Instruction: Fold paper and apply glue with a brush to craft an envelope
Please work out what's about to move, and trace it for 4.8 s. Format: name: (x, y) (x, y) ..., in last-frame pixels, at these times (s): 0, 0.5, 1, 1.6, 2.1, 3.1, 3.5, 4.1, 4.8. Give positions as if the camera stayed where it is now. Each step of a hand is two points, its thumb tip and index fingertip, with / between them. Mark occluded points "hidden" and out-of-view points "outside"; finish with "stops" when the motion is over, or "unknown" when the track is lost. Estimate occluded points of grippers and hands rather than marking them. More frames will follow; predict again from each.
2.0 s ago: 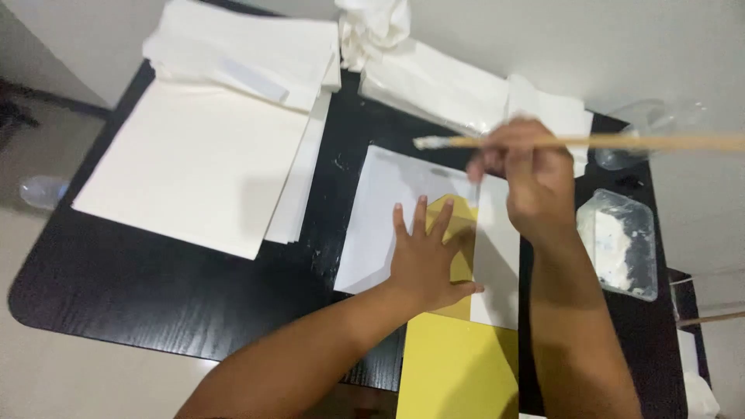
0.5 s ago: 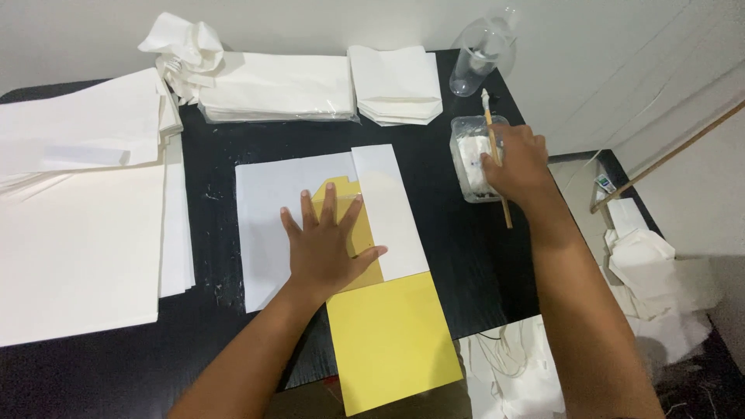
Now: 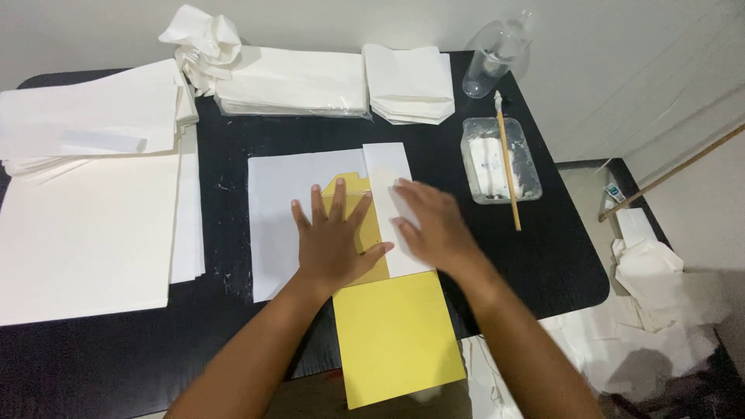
white paper sheet: (332, 218) (332, 218) (332, 218) (315, 220) (315, 219) (319, 217) (325, 223) (343, 208) (319, 222)
left hand: (385, 248)/(368, 197) (380, 239)/(362, 190) (318, 160)/(299, 146) (317, 158)/(304, 150) (319, 158)/(302, 147) (293, 177)/(259, 165) (317, 266)/(289, 237) (331, 272)/(321, 226) (314, 258)/(302, 237)
right hand: (399, 223)/(393, 191) (386, 222)/(390, 192) (389, 223)/(391, 193) (390, 223)/(392, 193) (390, 224)/(391, 192) (392, 218)/(394, 188) (392, 219)/(395, 189) (389, 222)/(389, 192) (374, 221)/(379, 179)

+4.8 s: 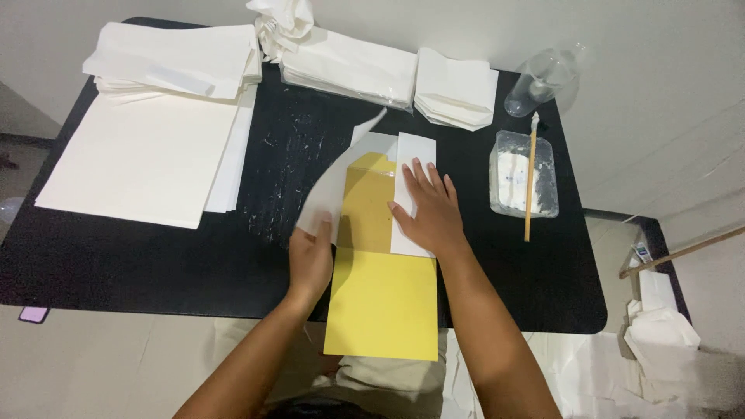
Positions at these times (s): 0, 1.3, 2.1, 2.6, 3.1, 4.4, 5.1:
white paper sheet: (340, 186) (390, 187) (399, 177) (406, 177) stops
left hand: (328, 220)/(322, 202) (412, 267)/(397, 218) (404, 236)/(407, 210) (422, 168)/(420, 145) (406, 291)/(415, 251) (407, 203)/(417, 172) (399, 272)/(411, 247)
right hand: (390, 204)/(404, 169) (420, 209)/(410, 165) (418, 246)/(423, 217) (420, 247)/(424, 217) stops

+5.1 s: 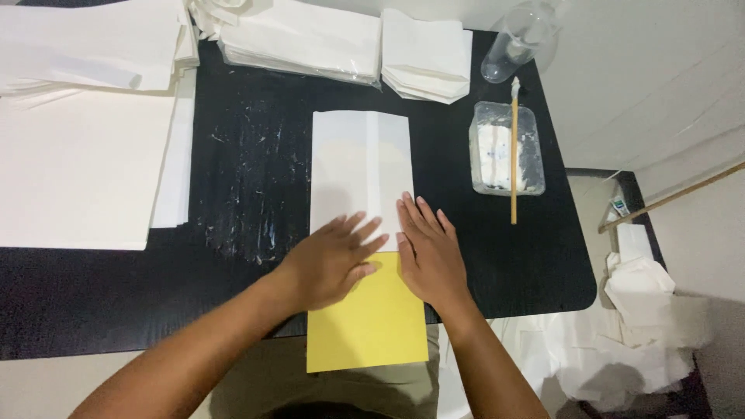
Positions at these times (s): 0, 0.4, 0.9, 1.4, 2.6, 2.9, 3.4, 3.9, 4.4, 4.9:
white paper sheet: (362, 182) (362, 182) (362, 182) (362, 182) (337, 154) (330, 151) (325, 154) (326, 159) (333, 165) (337, 171)
left hand: (374, 271)/(385, 240) (384, 167)/(383, 134) (372, 241)/(385, 206) (338, 205)/(337, 190) (340, 149)/(326, 130) (343, 146)/(334, 132) (331, 163)/(351, 155) (359, 175)/(362, 139) (329, 165)/(322, 135) (327, 132)/(333, 133)
right hand: (399, 236)/(398, 204) (398, 237)/(397, 206) (401, 235)/(398, 202) (395, 220)/(397, 195) (383, 148)/(394, 139) (375, 148)/(389, 136) (380, 159)/(370, 147) (379, 170)/(387, 122) (380, 163)/(390, 116) (381, 160)/(388, 116)

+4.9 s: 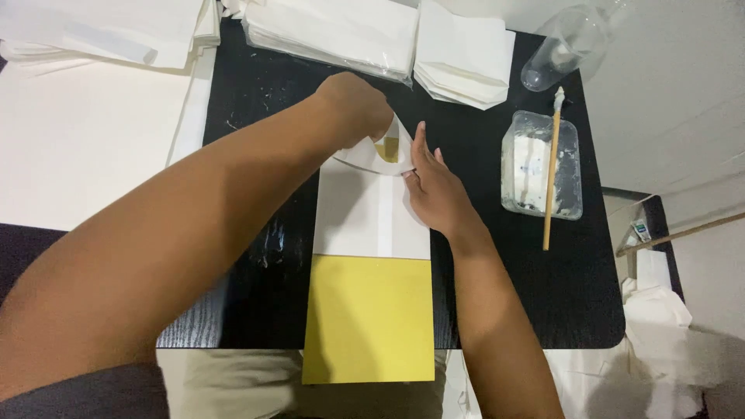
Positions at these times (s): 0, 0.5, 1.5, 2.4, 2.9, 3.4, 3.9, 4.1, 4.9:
yellow cardboard template: (371, 264) (371, 264) (371, 264) (371, 264) (371, 264) (371, 264) (384, 272) stops
left hand: (356, 134)/(362, 136) (356, 183)/(370, 163) (400, 170)/(385, 163) (384, 197)/(378, 150) (387, 191)/(395, 166) (363, 171)/(368, 172) (349, 165)/(359, 175) (360, 175)/(384, 150) (385, 215)/(382, 192)
right hand: (410, 170)/(423, 123) (409, 171)/(423, 123) (421, 172)/(433, 128) (414, 170)/(406, 137) (418, 154)/(413, 134) (410, 160)/(410, 135) (408, 161)/(410, 137) (409, 159)/(409, 134) (396, 161)/(401, 134)

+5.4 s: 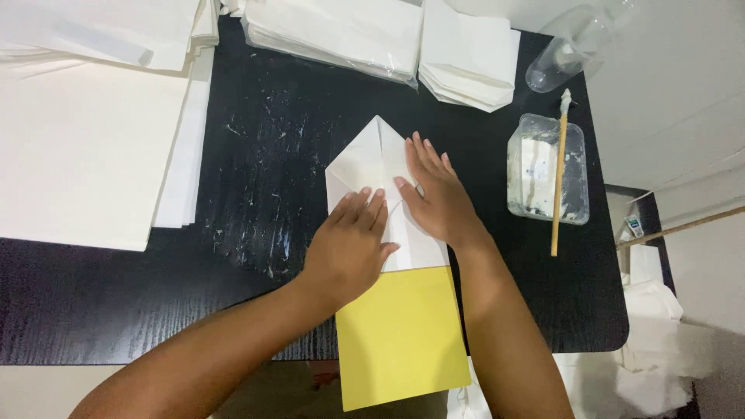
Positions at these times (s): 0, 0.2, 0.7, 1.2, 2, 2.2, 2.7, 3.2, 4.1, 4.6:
white paper sheet: (389, 200) (386, 200) (388, 200) (386, 203) (387, 203) (388, 203) (399, 209) (399, 237) (400, 227) (394, 232)
yellow cardboard template: (393, 279) (394, 279) (394, 279) (394, 279) (394, 279) (394, 279) (412, 287) (399, 319) (405, 308) (399, 310)
left hand: (395, 245)/(385, 208) (387, 240)/(386, 214) (379, 230)/(383, 223) (402, 209)/(401, 143) (400, 225)/(411, 145) (402, 224)/(410, 144) (391, 272)/(390, 223) (380, 267)/(380, 231) (412, 242)/(415, 179) (375, 242)/(398, 211)
right hand: (398, 179)/(406, 142) (390, 186)/(407, 144) (385, 204)/(407, 145) (380, 216)/(409, 145) (403, 179)/(445, 129) (412, 174)/(446, 124) (403, 195)/(420, 162) (386, 243)/(424, 194) (391, 241)/(424, 187) (423, 233)/(423, 191)

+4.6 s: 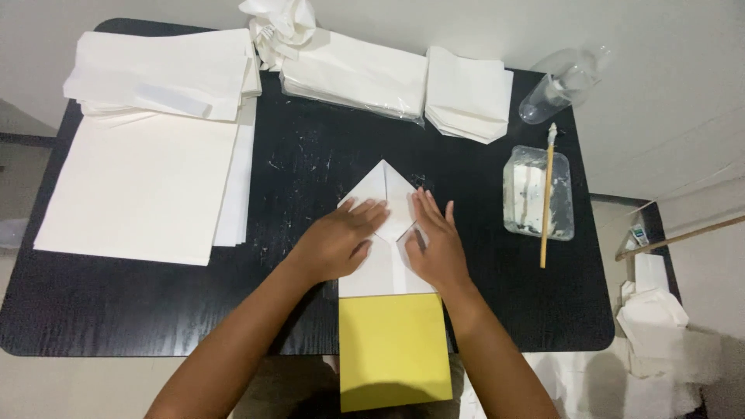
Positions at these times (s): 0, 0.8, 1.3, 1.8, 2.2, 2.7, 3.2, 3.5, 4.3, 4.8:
white paper sheet: (387, 233) (380, 230) (386, 231) (382, 230) (379, 236) (381, 234) (380, 234) (369, 231) (391, 237) (391, 237)
yellow cardboard template: (390, 303) (385, 300) (389, 301) (386, 301) (368, 308) (374, 304) (370, 306) (364, 305) (403, 310) (402, 312)
left hand: (368, 242)/(389, 213) (370, 236)/(385, 213) (375, 225)/(379, 215) (376, 227)/(377, 208) (376, 223)/(375, 213) (377, 214)/(374, 208) (379, 216)/(359, 176) (372, 198)/(346, 175) (383, 225)/(367, 185) (385, 214)/(373, 186)
right hand: (413, 234)/(412, 195) (383, 243)/(377, 241) (392, 213)/(385, 214) (391, 199)/(386, 201) (387, 207)/(384, 214) (388, 203)/(386, 195) (397, 196)/(415, 198) (376, 220)/(394, 188) (392, 204)/(412, 203) (389, 208)/(411, 205)

